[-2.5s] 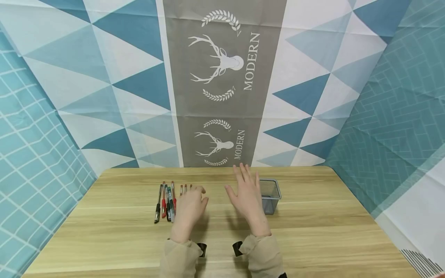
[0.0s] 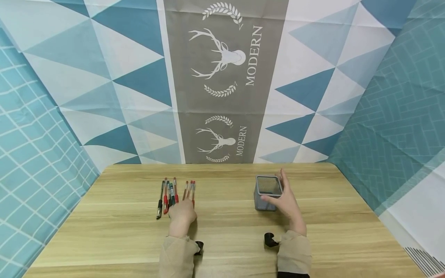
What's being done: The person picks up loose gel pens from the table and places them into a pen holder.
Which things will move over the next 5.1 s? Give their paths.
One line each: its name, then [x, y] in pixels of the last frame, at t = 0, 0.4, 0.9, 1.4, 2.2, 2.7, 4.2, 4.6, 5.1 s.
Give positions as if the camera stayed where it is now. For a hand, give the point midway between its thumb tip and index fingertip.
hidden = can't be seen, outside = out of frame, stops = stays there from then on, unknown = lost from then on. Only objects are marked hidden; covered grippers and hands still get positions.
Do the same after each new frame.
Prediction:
red gel pen: [193, 197] [195, 199] [198, 198] [204, 195] [199, 184] [206, 175] [253, 188] [255, 190] [256, 190]
left hand: [187, 213] [188, 218] [187, 216] [186, 205] [187, 181] [189, 171] [245, 185] [250, 189] [253, 191]

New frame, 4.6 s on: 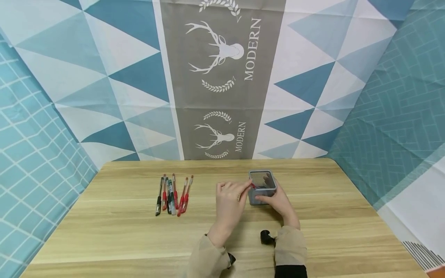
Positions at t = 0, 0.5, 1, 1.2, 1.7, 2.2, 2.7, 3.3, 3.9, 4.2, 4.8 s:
left hand: [249, 186] [252, 188] [249, 187] [250, 188] [250, 188] [239, 184] [221, 176] [207, 173] [178, 181] [177, 191] [179, 209]

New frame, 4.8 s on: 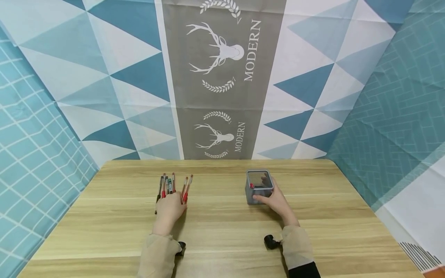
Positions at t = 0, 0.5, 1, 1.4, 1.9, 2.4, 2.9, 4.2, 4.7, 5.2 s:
red gel pen: [186, 194] [188, 193] [191, 193] [190, 194] [189, 191] [190, 186] [188, 183] [192, 180] [213, 175] [232, 181]
left hand: [179, 207] [179, 209] [177, 209] [176, 209] [173, 202] [173, 190] [173, 185] [180, 173] [199, 175] [219, 182]

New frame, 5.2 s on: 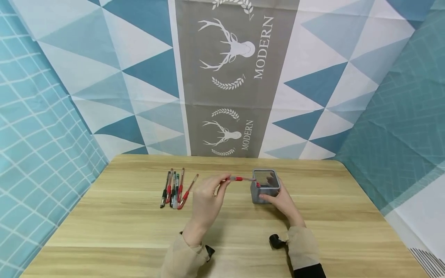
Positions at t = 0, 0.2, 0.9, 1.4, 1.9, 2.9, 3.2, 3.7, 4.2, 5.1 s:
red gel pen: [240, 179] [246, 181] [255, 182] stops
left hand: [227, 179] [233, 181] [245, 181] [256, 175] [257, 178] [255, 180] [253, 183] [242, 176] [203, 165] [177, 189]

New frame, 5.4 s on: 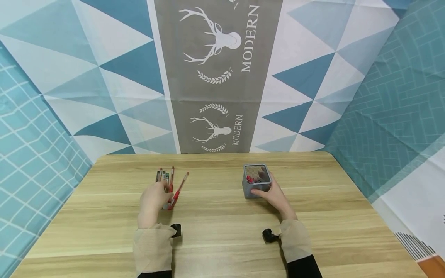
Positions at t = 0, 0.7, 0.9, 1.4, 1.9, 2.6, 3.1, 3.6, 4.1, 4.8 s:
red gel pen: [179, 191] [179, 191] [179, 191] [180, 190] [182, 189] [185, 190] [184, 185] [182, 183] [181, 181] [180, 181]
left hand: [165, 195] [167, 200] [168, 203] [169, 206] [168, 201] [170, 200] [165, 195] [166, 186] [169, 176] [170, 168]

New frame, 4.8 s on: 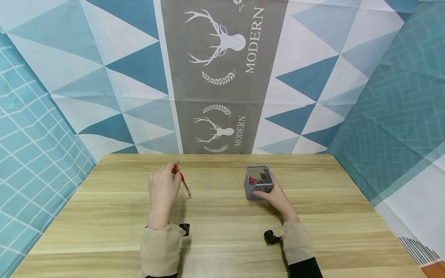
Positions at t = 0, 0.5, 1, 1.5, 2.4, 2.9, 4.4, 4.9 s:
red gel pen: [183, 180] [186, 174] [188, 166] [195, 160] [220, 163] [240, 171] [249, 176] [250, 177]
left hand: [173, 167] [174, 163] [175, 164] [183, 161] [205, 163] [229, 169] [241, 172] [245, 170]

